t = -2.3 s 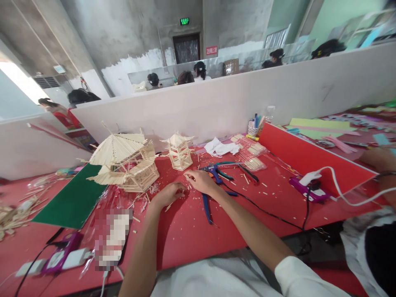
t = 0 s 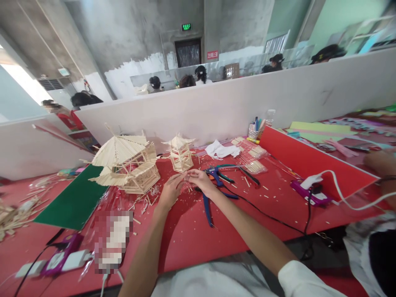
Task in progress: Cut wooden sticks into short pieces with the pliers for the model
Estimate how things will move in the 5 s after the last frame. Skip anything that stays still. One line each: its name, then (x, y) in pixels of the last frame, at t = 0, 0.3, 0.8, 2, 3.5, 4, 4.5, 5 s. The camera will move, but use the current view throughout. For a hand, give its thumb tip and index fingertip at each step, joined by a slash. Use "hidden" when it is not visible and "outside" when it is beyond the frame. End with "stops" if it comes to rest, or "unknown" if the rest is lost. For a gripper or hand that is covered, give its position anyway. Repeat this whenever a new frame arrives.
left hand: (184, 182)/(188, 174) (186, 184)/(189, 176) (186, 185)/(189, 174) (186, 186)/(188, 176) (186, 186)/(188, 176) (186, 186)/(187, 177) (186, 186)/(187, 177) (176, 180)/(175, 174)

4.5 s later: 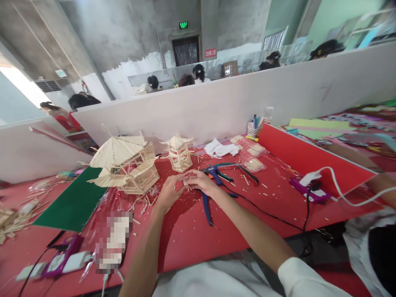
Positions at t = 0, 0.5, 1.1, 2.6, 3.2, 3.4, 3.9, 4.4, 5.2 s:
left hand: (185, 186)/(186, 177) (175, 180)/(174, 174) (186, 192)/(186, 189) (174, 189)/(180, 187) (177, 188)/(177, 186) (176, 188)/(177, 187) (177, 188)/(178, 190) (174, 191)/(177, 191) (161, 188)/(165, 189)
right hand: (185, 182)/(185, 175) (188, 172)/(189, 172) stops

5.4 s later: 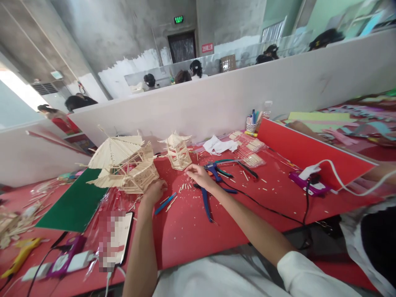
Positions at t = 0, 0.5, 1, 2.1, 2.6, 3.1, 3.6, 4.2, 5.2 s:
short wooden stick piece: (185, 169) (185, 170) (184, 171) (181, 178) (181, 180) (180, 179) hidden hidden hidden
left hand: (162, 189)/(166, 188) (162, 198)/(165, 197) (163, 200)/(167, 198) (176, 180)/(178, 181) (176, 183)/(178, 185) (178, 181)/(179, 181) (176, 185)/(180, 185) (173, 181)/(173, 183) (177, 185)/(180, 182)
right hand: (186, 173)/(187, 173) (186, 174)/(186, 174) (185, 175)/(186, 175) (181, 181)/(180, 181) (183, 182)/(180, 182) (183, 181)/(180, 181) (182, 182)/(179, 183) (184, 176)/(182, 174) (184, 175)/(184, 173)

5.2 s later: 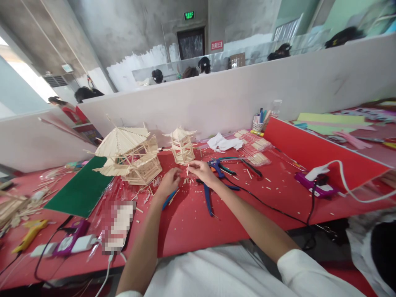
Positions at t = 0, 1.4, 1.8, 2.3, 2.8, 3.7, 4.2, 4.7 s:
left hand: (179, 178)/(183, 175) (185, 176)/(184, 177) (186, 174)/(185, 176) (186, 177)/(186, 179) (183, 173)/(182, 171) (174, 184)/(179, 182) (181, 174)/(182, 169) (180, 173)/(183, 175)
right hand: (187, 169)/(187, 167) (188, 166)/(189, 165) (187, 168)/(189, 167) (191, 162)/(193, 163) (188, 166)/(187, 163) (187, 172)/(185, 163) (184, 173)/(184, 174) (186, 171)/(183, 170)

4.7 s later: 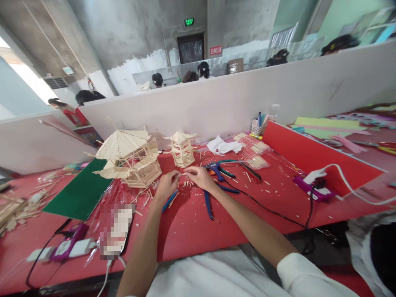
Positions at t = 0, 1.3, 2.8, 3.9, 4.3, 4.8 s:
blue-handled cutting pliers: (208, 198) (208, 198) (213, 194) (194, 179) stops
right hand: (186, 174)/(183, 172) (192, 174)/(187, 171) (203, 193)/(204, 181) (189, 176)/(181, 168) stops

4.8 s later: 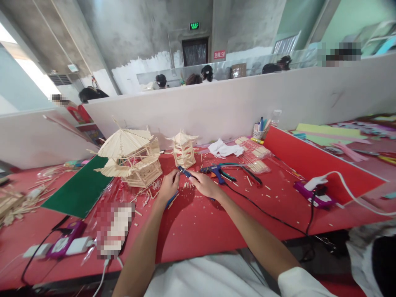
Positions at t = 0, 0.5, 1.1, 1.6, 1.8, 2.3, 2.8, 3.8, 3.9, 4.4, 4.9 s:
right hand: (190, 177)/(183, 170) (190, 177)/(186, 172) (190, 176)/(190, 179) stops

